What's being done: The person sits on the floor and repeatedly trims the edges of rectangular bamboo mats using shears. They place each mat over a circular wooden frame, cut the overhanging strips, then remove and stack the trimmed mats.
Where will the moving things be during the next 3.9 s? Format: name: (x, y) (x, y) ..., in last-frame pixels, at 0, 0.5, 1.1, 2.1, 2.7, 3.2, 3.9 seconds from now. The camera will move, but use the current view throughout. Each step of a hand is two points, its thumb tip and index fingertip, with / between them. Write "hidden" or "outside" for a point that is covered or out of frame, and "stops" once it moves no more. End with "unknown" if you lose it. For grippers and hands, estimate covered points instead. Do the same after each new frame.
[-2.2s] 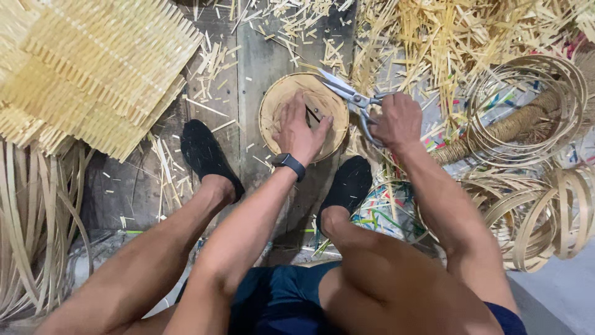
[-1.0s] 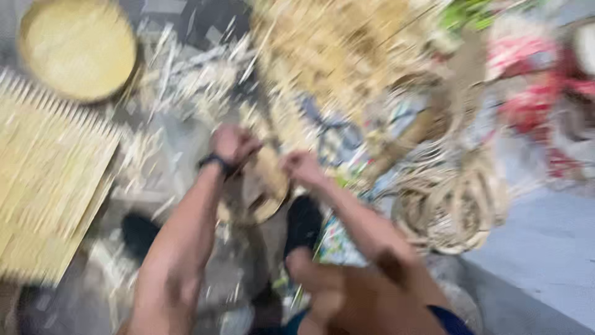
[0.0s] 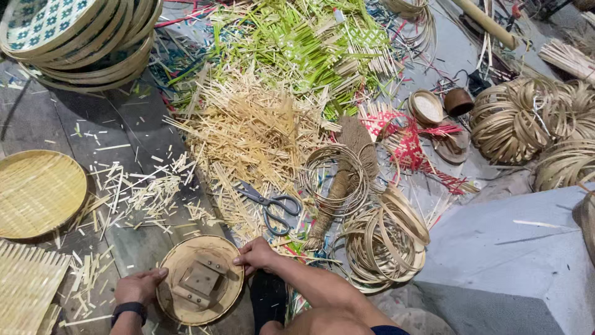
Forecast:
round wooden mold with handle: (200, 280) (193, 265) (194, 260) (194, 260) (192, 263) (186, 277) (171, 244)
round woven bamboo tray: (200, 280) (193, 265) (195, 259) (181, 255) (107, 264) (133, 271) (169, 271)
left hand: (164, 271)/(156, 274) (176, 294)/(184, 289) (196, 289)/(198, 285) (162, 267)/(160, 254) (9, 302)/(44, 292) (44, 291)/(68, 288) (212, 234)/(185, 235)
right hand: (236, 261)/(238, 260) (229, 260)/(231, 265) (232, 263)/(232, 264) (200, 265)/(210, 229) (228, 254)/(218, 243) (208, 262)/(209, 249) (240, 276)/(242, 278)

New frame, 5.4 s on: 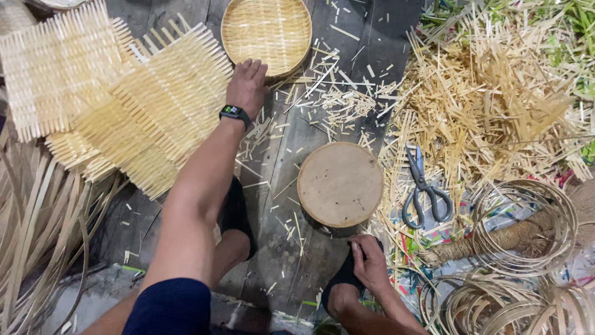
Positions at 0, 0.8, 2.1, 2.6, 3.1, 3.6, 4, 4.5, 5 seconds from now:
round woven bamboo tray: (267, 33) (273, 65) stops
woven bamboo mat: (175, 93) (160, 105) (343, 191) stops
thin bamboo hoop: hidden hidden hidden (580, 249) (384, 240) (358, 228) (346, 205) (338, 196) (338, 197)
left hand: (266, 87)/(265, 64) (177, 142)/(173, 116) (301, 192)/(286, 174) (357, 221)/(351, 204) (308, 194)/(318, 207) (292, 180)/(293, 198) (291, 179)/(296, 183) (294, 186)/(292, 178) (292, 183)/(292, 176)
right hand: (355, 245)/(352, 241) (363, 236)/(359, 233) (478, 234)/(490, 238) (508, 258)/(514, 255) (493, 242)/(454, 239) (453, 229)/(420, 229) (402, 211)/(408, 200) (384, 203)/(388, 195) (383, 202)/(389, 197)

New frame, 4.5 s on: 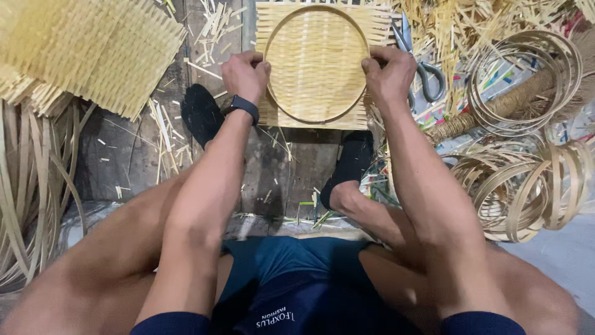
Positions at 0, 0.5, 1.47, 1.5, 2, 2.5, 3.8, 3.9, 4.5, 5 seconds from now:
metal shears: (416, 63) (416, 63) (416, 63) (416, 63) (416, 63) (416, 63) (416, 63) (416, 63) (399, 98) (396, 110)
round wooden mold with handle: hidden hidden hidden hidden hidden hidden hidden (300, 100) (307, 105) (314, 98)
woven bamboo mat: (318, 65) (318, 65) (318, 65) (318, 65) (342, 72) (324, 99) (300, 93) (301, 91) (308, 102) (314, 96)
thin bamboo hoop: (316, 64) (317, 68) (322, 77) (323, 75) (335, 77) (329, 98) (302, 94) (303, 93) hidden hidden
left hand: (265, 64)/(261, 56) (264, 65)/(262, 57) (275, 50)/(273, 38) (278, 41)/(276, 27) (334, 25)/(332, 21) (334, 33)/(332, 37) (301, 60)/(289, 57) (314, 61)/(292, 46) (291, 130)/(278, 96) (325, 122)/(301, 62)
right hand: (368, 61)/(372, 51) (367, 62)/(374, 56) (354, 84)/(367, 62) (347, 89)/(363, 60) (298, 131)/(305, 90) (341, 43)/(337, 40) (394, 53)/(389, 47) (449, 67)/(461, 82) (392, 135)/(419, 119) (390, 141)/(404, 131)

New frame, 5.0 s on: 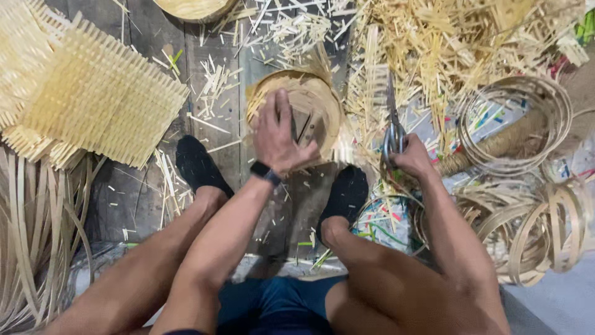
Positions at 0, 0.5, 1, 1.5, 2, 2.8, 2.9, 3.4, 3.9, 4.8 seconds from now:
metal shears: (394, 126) (358, 127) (362, 122) (367, 121) (369, 122) (357, 115) (353, 113) (356, 115) (363, 118) (367, 122)
round wooden mold with handle: (297, 119) (304, 130) (308, 132) (308, 133) (308, 134) (309, 139) (308, 138) (307, 133) stops
woven bamboo mat: (297, 117) (304, 130) (308, 132) (308, 133) (308, 134) (309, 139) (308, 138) (307, 133) stops
left hand: (310, 141)/(279, 89) (326, 137)/(286, 102) (317, 152)/(303, 102) (327, 155)/(299, 105) (318, 161)/(307, 105) (306, 170)/(321, 115) (308, 168)/(322, 115) (331, 148)/(315, 118) (323, 158)/(318, 125) (327, 157)/(309, 113)
right hand: (386, 156)/(401, 145) (359, 144)/(378, 132) (373, 136)/(387, 127) (378, 132)/(388, 123) (381, 134)/(393, 124) (367, 132)/(384, 115) (374, 126)/(381, 114) (369, 134)/(383, 117) (373, 131)/(387, 120) (378, 132)/(391, 126)

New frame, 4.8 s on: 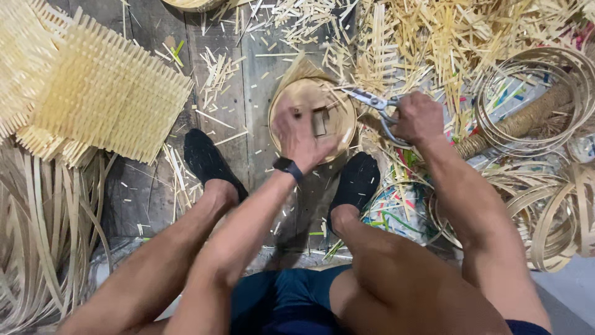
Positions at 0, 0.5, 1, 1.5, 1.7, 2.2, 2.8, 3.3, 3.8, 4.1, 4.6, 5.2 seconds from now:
metal shears: (379, 104) (379, 101) (377, 101) (370, 104) (366, 103) (429, 95) stops
round wooden mold with handle: (312, 120) (315, 120) (315, 123) (313, 128) (312, 129) (313, 128) (316, 138) (312, 138) (314, 137) (318, 119) (311, 117) (340, 125)
woven bamboo mat: (312, 120) (315, 120) (314, 123) (312, 128) (312, 129) (313, 128) (316, 138) (312, 138) (314, 137) (318, 119) (310, 117) (328, 114)
left hand: (337, 142)/(318, 96) (331, 145)/(321, 93) (321, 155)/(333, 104) (306, 162)/(337, 120) (304, 159)/(337, 127) (326, 130)/(315, 103) (318, 95)/(312, 93) (295, 85)/(290, 81) (279, 123)/(273, 123) (294, 152)/(298, 150) (286, 143)/(289, 145) (307, 127)/(305, 111)
right hand: (392, 116)/(405, 108) (384, 118)/(406, 107) (391, 112)/(402, 105) (379, 118)/(399, 104) (383, 114)/(392, 103) (410, 120)/(451, 106) (351, 121)/(354, 124) (350, 130)/(358, 127) (351, 133)/(353, 135) (351, 145)/(346, 145) (344, 136)/(353, 132) (336, 133)/(334, 124)

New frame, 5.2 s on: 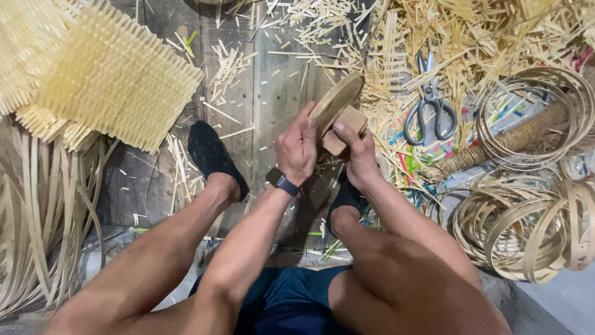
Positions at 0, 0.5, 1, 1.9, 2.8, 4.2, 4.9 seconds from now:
round wooden mold with handle: (342, 119) (375, 118) (390, 124) (391, 125) (320, 95) hidden hidden
woven bamboo mat: (332, 107) (290, 107) (284, 100) outside outside stops
woven bamboo mat: (119, 76) (119, 76) (119, 76) (119, 76) (119, 76) (323, 94) (307, 96)
left hand: (311, 119)/(309, 103) (248, 76)/(251, 93) (325, 124)/(326, 105) outside (273, 76)/(286, 82) (276, 107)/(266, 105) (261, 104)/(243, 95)
right hand: (339, 127)/(336, 118) (402, 133)/(384, 112) (414, 136)/(398, 119) (411, 134)/(404, 120) (364, 87)/(343, 86) (361, 113)/(364, 104) (481, 99)/(498, 95)

